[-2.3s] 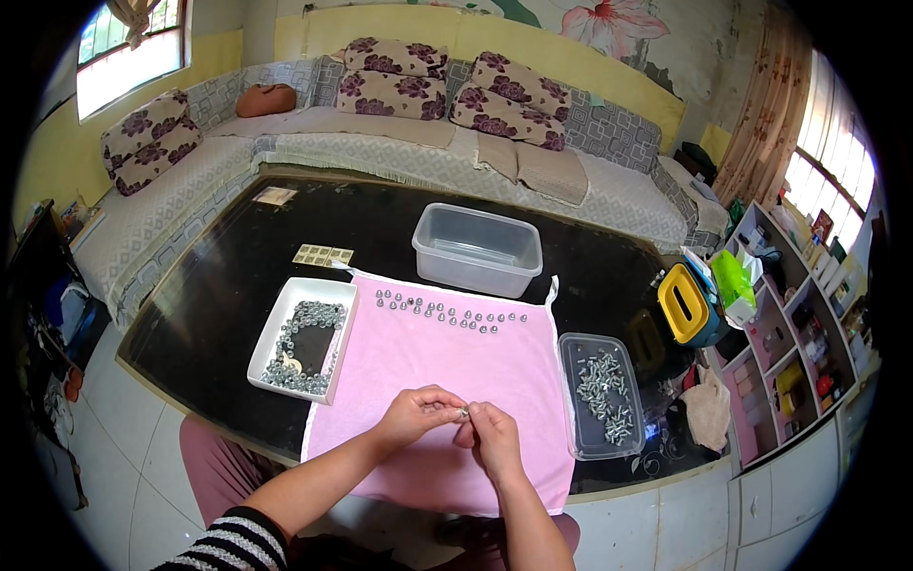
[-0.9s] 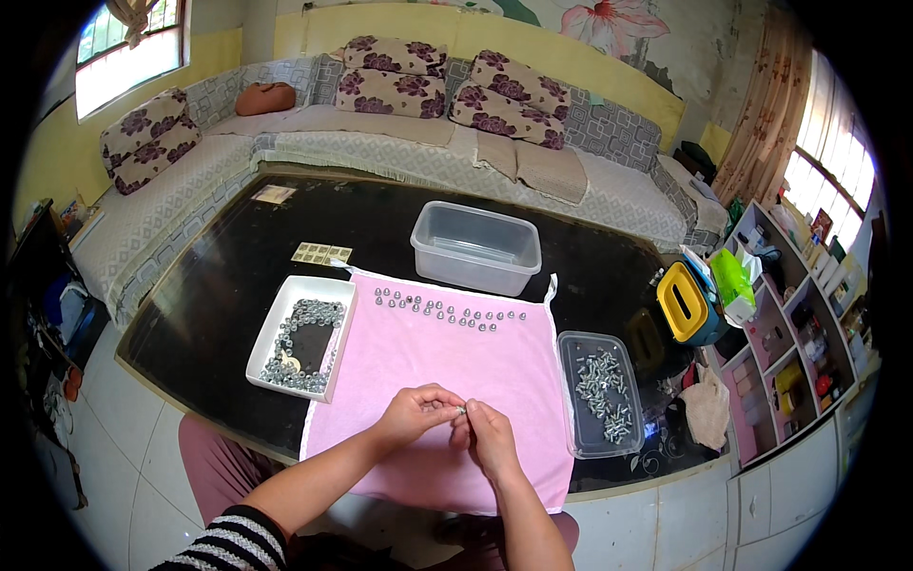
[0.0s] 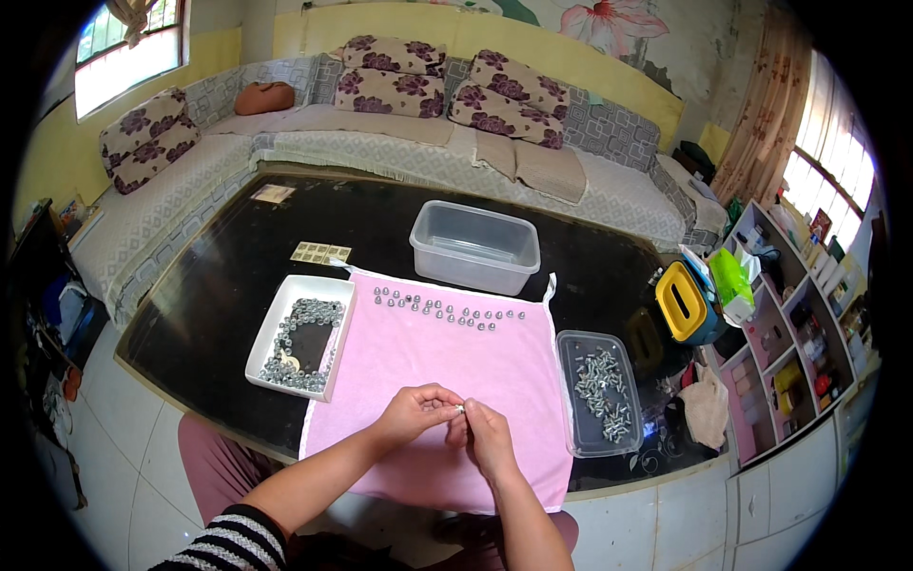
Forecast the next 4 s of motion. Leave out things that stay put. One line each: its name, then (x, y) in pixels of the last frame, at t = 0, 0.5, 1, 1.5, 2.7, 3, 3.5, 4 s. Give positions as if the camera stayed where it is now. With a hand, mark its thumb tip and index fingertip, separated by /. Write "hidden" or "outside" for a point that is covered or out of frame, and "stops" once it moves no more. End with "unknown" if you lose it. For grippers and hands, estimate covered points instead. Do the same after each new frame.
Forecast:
small silver bolt: (462, 408) (462, 410) (482, 374) hidden (504, 326) stops
small silver nut: (459, 410) (459, 410) (481, 374) hidden (504, 328) stops
right hand: (470, 402)/(454, 419) (471, 400)/(452, 426) (528, 414)/(528, 418) (606, 429)/(606, 434) (577, 446)/(583, 443) (573, 450)/(582, 446) (577, 439)/(585, 439) (522, 427)/(525, 425)

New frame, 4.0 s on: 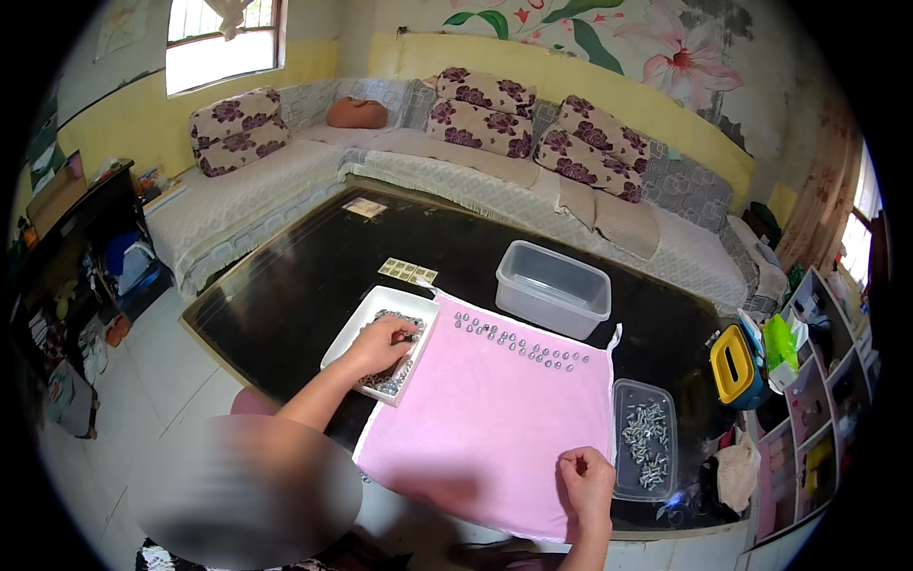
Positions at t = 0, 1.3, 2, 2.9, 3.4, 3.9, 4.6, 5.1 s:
small silver bolt: hidden (539, 444) (510, 443) (477, 433) stops
small silver nut: hidden hidden (457, 422) (476, 432) stops
left hand: (411, 350)/(415, 336) (409, 362)/(406, 346) (446, 420)/(454, 413) (470, 436)/(478, 428) stops
right hand: (567, 461)/(571, 459) (542, 448)/(546, 444) (509, 446)/(514, 443) (478, 437)/(479, 435) (483, 436)/(482, 436) (485, 435)/(485, 436) (487, 432)/(483, 432) (488, 424)/(474, 446)

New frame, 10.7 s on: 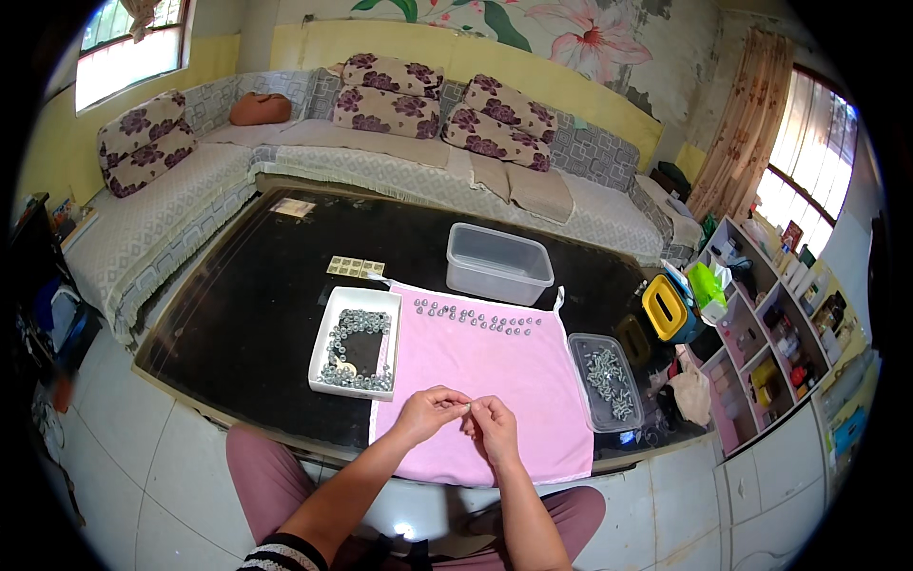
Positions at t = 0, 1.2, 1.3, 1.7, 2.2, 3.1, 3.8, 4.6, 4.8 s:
left hand: (464, 408)/(466, 402) (465, 408)/(467, 402) (465, 408)/(467, 402) (466, 408)/(467, 402) (465, 407)/(467, 401) (462, 408)/(464, 402) (467, 409)/(467, 403) (530, 334)/(527, 331) (529, 335)/(529, 328)
right hand: (476, 401)/(470, 407) (480, 398)/(467, 408) (480, 397)/(467, 407) (479, 400)/(467, 411) (480, 397)/(466, 411) (476, 401)/(464, 413) (490, 405)/(486, 413) (573, 418)/(575, 418) (613, 409)/(613, 410)

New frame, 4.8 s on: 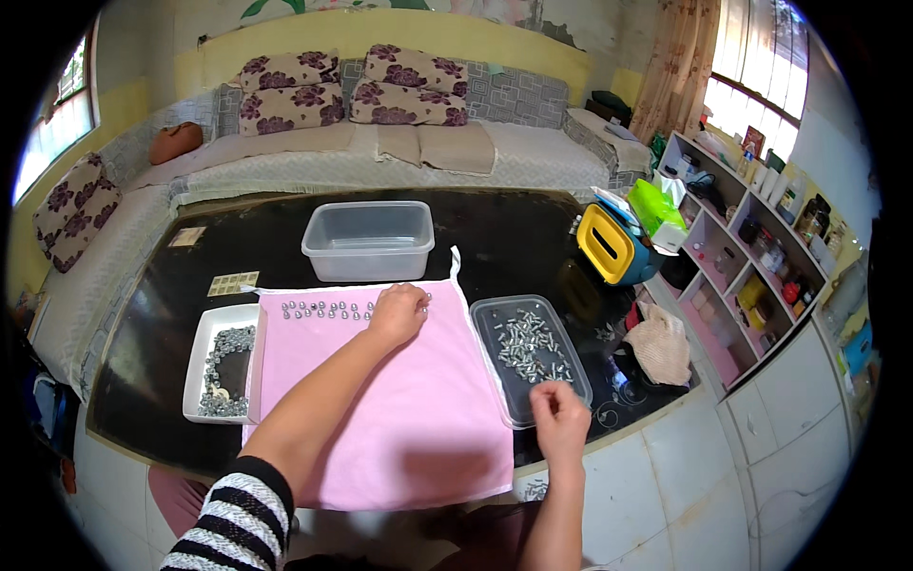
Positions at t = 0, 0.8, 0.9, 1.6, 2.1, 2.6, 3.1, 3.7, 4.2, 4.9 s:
small silver bolt: hidden hidden (479, 405) (402, 407) (381, 414) (367, 420) (364, 417) stops
small silver nut: hidden hidden hidden hidden (341, 411) (364, 422) (361, 416) stops
left hand: (424, 314)/(423, 307) (351, 435)/(354, 423) (319, 430)/(323, 417) (260, 350)/(257, 344) (343, 417)/(343, 406) (363, 429)/(363, 410) (359, 421)/(361, 408) (356, 418)/(353, 407) stops
right hand: (537, 395)/(539, 396) (526, 376)/(529, 380) (485, 383)/(489, 387) (405, 409)/(407, 406) (382, 418)/(382, 411) (370, 420)/(372, 416) (366, 418)/(371, 416) (364, 416)/(365, 410) (366, 412)/(367, 413) (363, 408)/(368, 427)

